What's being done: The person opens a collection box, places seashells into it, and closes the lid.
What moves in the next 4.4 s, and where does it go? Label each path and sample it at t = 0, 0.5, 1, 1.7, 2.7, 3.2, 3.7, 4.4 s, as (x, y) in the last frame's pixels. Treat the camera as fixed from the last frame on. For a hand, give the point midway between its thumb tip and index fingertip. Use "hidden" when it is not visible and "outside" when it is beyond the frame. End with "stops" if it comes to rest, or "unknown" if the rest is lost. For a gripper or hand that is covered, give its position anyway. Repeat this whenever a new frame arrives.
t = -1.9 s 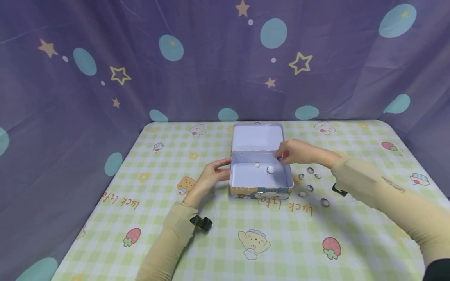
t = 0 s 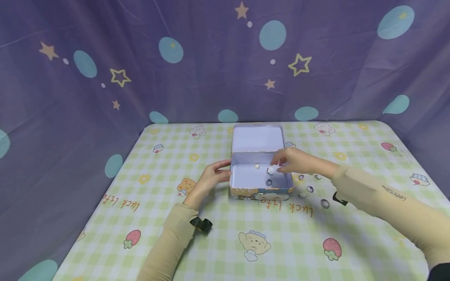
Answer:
small grey-white seashell: (318, 177) (318, 177) (318, 177) (318, 177) (318, 177) (318, 177) (316, 173) (310, 160)
right hand: (269, 169) (283, 163) (300, 161) (310, 171) (311, 177) (311, 179) (309, 174) (303, 162)

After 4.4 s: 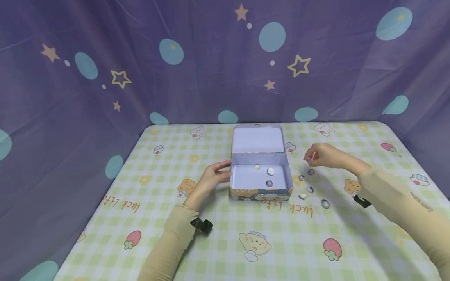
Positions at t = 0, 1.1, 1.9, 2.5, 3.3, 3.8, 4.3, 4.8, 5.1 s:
small grey-white seashell: (309, 161) (283, 152) (259, 161) (254, 173) (262, 179) stops
right hand: (303, 162) (278, 155) (255, 164) (252, 173) (256, 171) (266, 171) (287, 174) (301, 185) (307, 192)

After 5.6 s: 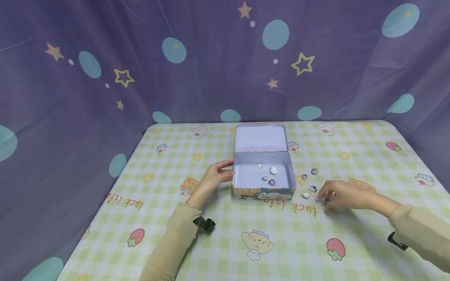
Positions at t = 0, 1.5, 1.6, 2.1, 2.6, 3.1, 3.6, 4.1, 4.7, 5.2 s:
large grey seashell: (327, 203) (329, 202) (329, 202) (328, 199) (323, 192) (317, 179) (310, 170) (296, 164) (278, 162) (264, 163)
right hand: (316, 203) (320, 204) (321, 203) (320, 200) (317, 192) (309, 180) (301, 170) (288, 165) (270, 163) (257, 164)

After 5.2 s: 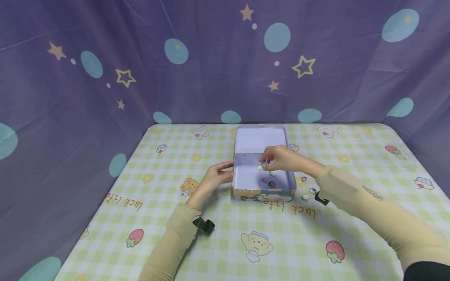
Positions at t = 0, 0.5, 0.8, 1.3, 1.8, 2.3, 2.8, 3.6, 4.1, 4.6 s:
large grey seashell: (264, 165) (256, 168) (253, 170) (251, 173) (254, 167) stops
right hand: (257, 166) (249, 169) (247, 171) (245, 175) (252, 170) (273, 164) (289, 163) (304, 169) (308, 172) (308, 173)

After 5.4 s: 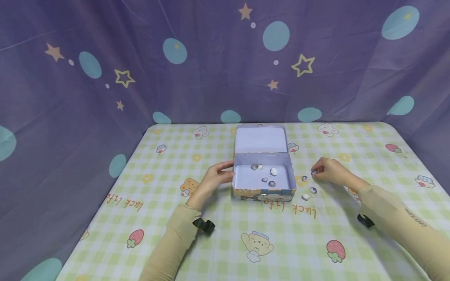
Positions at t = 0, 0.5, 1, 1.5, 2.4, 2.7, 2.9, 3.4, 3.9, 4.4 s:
purple and white seashell: (314, 173) (314, 171) (312, 165) (308, 159) (291, 152) (284, 151) (280, 151) (271, 159) (260, 174) (254, 180)
right hand: (308, 173) (308, 173) (307, 167) (302, 159) (286, 151) (279, 151) (274, 152) (264, 162) (255, 176) (248, 181)

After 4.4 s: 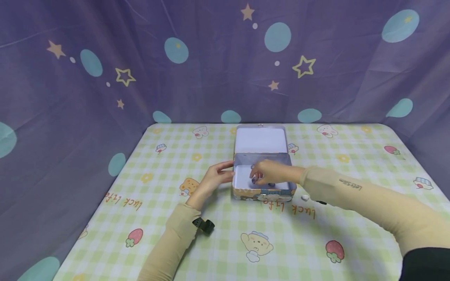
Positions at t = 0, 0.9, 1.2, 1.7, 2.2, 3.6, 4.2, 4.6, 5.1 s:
small purple seashell: (304, 179) (304, 179) (304, 179) (304, 179) (304, 179) (304, 178) (304, 178) (304, 177) (305, 169)
right hand: (248, 181) (265, 169) (274, 166) (291, 163) (298, 171) (298, 179) (297, 180) (298, 179) (299, 171)

